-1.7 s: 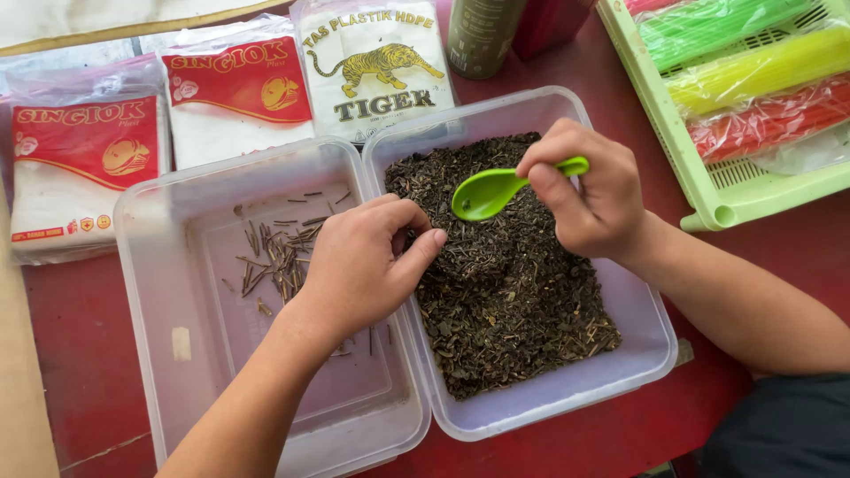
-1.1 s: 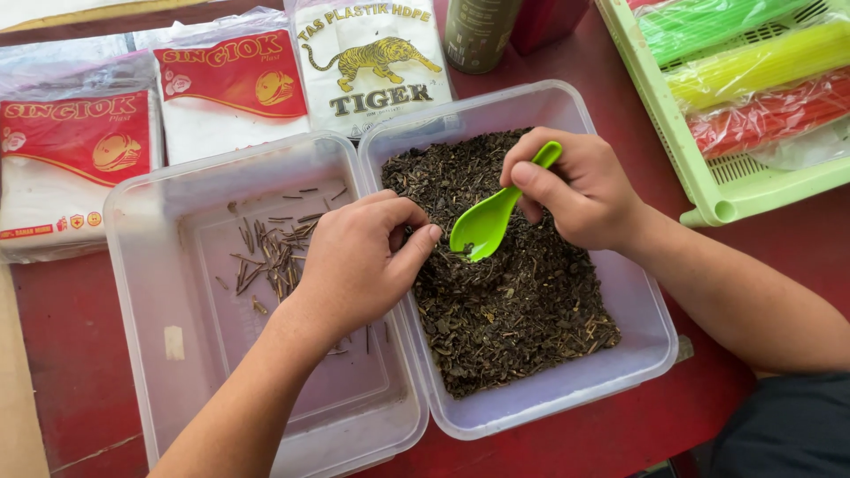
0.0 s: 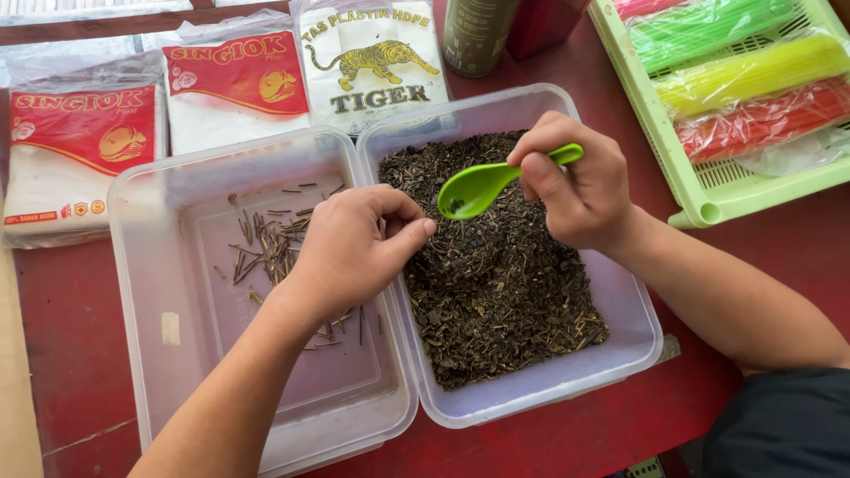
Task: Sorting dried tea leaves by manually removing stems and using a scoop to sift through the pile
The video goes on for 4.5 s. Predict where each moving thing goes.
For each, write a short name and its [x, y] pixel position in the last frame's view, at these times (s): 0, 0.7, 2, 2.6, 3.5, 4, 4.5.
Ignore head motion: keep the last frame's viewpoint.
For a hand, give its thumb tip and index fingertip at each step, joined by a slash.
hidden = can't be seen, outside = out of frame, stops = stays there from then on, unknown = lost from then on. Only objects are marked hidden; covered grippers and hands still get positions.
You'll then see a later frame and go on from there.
green plastic spoon: [489, 182] [483, 192] [484, 202] [493, 193] [499, 179] stops
left hand: [428, 226]/[424, 233] [418, 237]/[417, 239] [419, 230]/[419, 233] [406, 207]/[403, 235] [409, 236]/[412, 240] [413, 213]/[404, 241] [413, 230]/[411, 236]
right hand: [528, 153]/[510, 160] [505, 186]/[495, 186] [505, 143]/[490, 166] [528, 134]/[510, 152] [544, 125]/[526, 144] stops

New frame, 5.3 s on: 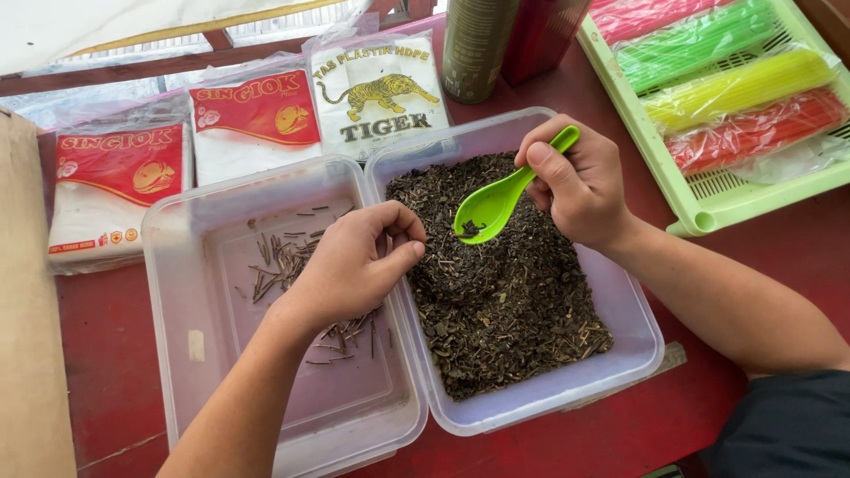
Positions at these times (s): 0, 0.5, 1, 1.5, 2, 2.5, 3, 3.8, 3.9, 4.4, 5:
green plastic spoon: [501, 198] [500, 197] [500, 199] [499, 198] [496, 202] [498, 200] [455, 169] [446, 164] [443, 175] [449, 177] [476, 169]
left hand: [419, 249]/[421, 246] [412, 256]/[417, 247] [371, 263]/[364, 273] [351, 284]/[333, 287] [459, 240]/[432, 242] [439, 236]/[437, 252] [421, 204]/[421, 235] [411, 199]/[418, 227] [412, 203]/[419, 225] [396, 195]/[409, 215] [396, 198]/[411, 218]
right hand: [536, 144]/[519, 161] [537, 144]/[520, 161] [534, 145]/[518, 164] [535, 144]/[517, 162] [531, 148]/[514, 167] [528, 162]/[513, 176] [485, 181]/[468, 172] [479, 187]/[459, 166] [472, 201]/[451, 183] [471, 204]/[455, 189] [488, 200]/[476, 182]

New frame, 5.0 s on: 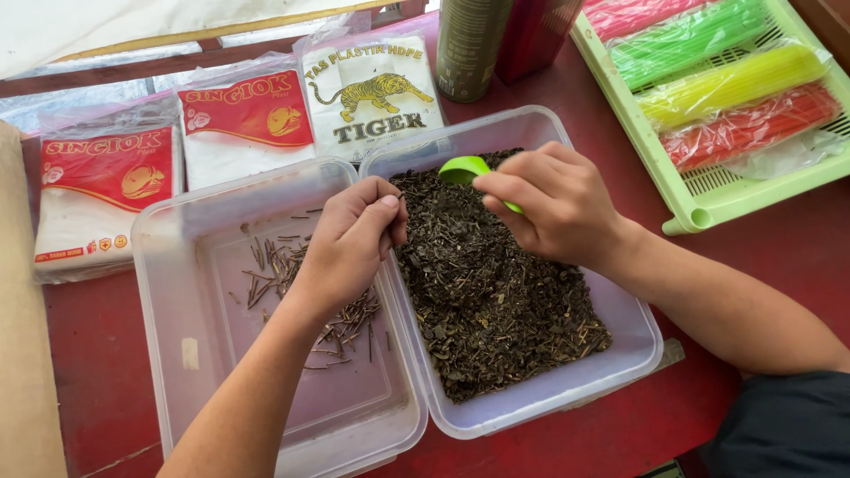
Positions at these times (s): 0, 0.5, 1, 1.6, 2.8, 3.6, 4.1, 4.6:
green plastic spoon: [473, 169] [449, 171] [473, 207] [526, 220] [487, 201] [493, 206] [512, 206] [504, 200]
left hand: [393, 199]/[408, 219] [394, 201]/[409, 219] [394, 204]/[409, 222] [404, 205]/[415, 222] [416, 212]/[423, 221] [416, 210]/[423, 221] [417, 211]/[424, 221] [419, 217]/[434, 219]
right hand: [485, 200]/[473, 182] [468, 200]/[458, 182] [493, 215]/[480, 217] [584, 251]/[541, 222] [523, 151]/[507, 174] [521, 234]/[502, 216] [572, 178]/[537, 187] [557, 164]/[528, 181]

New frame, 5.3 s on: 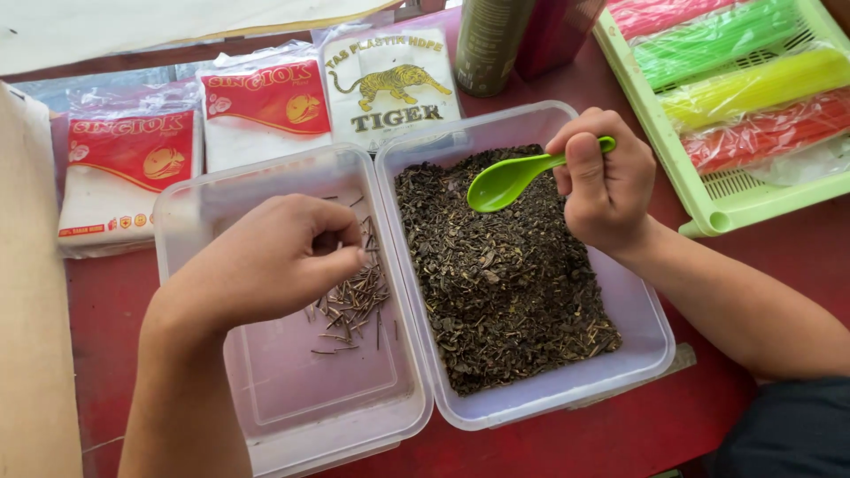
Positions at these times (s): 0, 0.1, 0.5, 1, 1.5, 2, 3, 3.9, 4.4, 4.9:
green plastic spoon: [518, 174] [520, 165] [514, 153] [492, 176] [478, 183] [477, 191] [512, 218] [512, 211] stops
left hand: [350, 259]/[326, 280] [332, 266]/[325, 288] [333, 291]/[322, 302] [427, 211]/[415, 235] [441, 206]/[419, 240] [434, 208]/[413, 238] [439, 220]/[428, 235] [472, 250]/[493, 234] [477, 257]/[484, 255] [472, 248]/[475, 244]
right hand: [583, 135]/[557, 152] [582, 139]/[558, 151] [575, 143]/[542, 143] [519, 195]/[499, 178] [503, 184]/[485, 182] [499, 182]/[483, 187] [585, 190]/[544, 202] [556, 155]/[533, 183] stops

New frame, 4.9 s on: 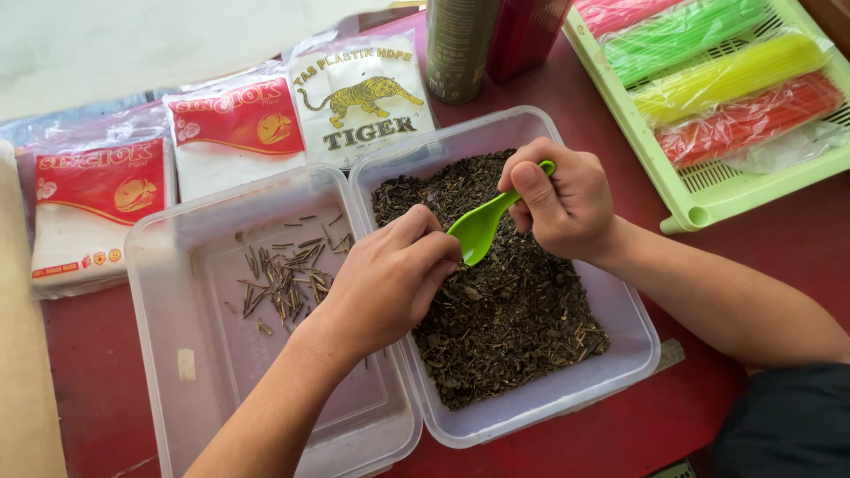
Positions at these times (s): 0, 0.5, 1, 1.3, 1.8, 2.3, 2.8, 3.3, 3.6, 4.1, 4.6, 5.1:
green plastic spoon: [485, 222] [487, 214] [488, 213] [488, 214] [489, 211] [486, 207] [486, 202] stops
left hand: [451, 261]/[454, 257] [453, 263]/[454, 266] [446, 273]/[453, 267] [451, 281]/[458, 264] [443, 275]/[460, 256] [435, 250]/[452, 248] [436, 229]/[432, 242] [436, 255]/[440, 255] [435, 261]/[447, 258] [449, 253]/[455, 251] [442, 254]/[450, 248] [443, 250]/[444, 247]
right hand: [522, 163]/[504, 188] [531, 154]/[512, 181] [534, 157]/[515, 183] [537, 157]/[516, 184] [538, 157]/[517, 183] [534, 183]/[511, 191] [539, 171]/[515, 181] stops

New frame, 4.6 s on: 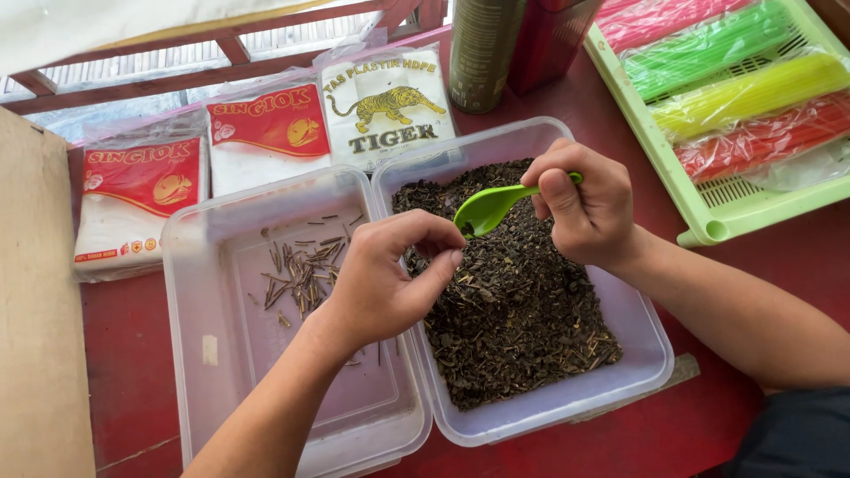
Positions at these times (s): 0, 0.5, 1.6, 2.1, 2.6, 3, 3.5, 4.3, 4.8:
green plastic spoon: [498, 202] [498, 203] [498, 182] [569, 213] [558, 243] [554, 248] [520, 233] [530, 167] [504, 238]
left hand: [457, 252]/[464, 247] [458, 247]/[459, 245] [344, 292]/[335, 279] [466, 281]/[465, 270] [460, 267]/[452, 272] [459, 259]/[452, 264] [462, 247]/[452, 266] [458, 257]/[446, 278] [443, 233]/[446, 263]
right hand: [549, 172]/[524, 183] [549, 172]/[524, 183] [554, 167]/[542, 164] [581, 175]/[577, 179] [556, 158]/[562, 193] [559, 156]/[561, 196] [540, 138]/[532, 185] [544, 147]/[551, 143] [509, 197]/[505, 216]

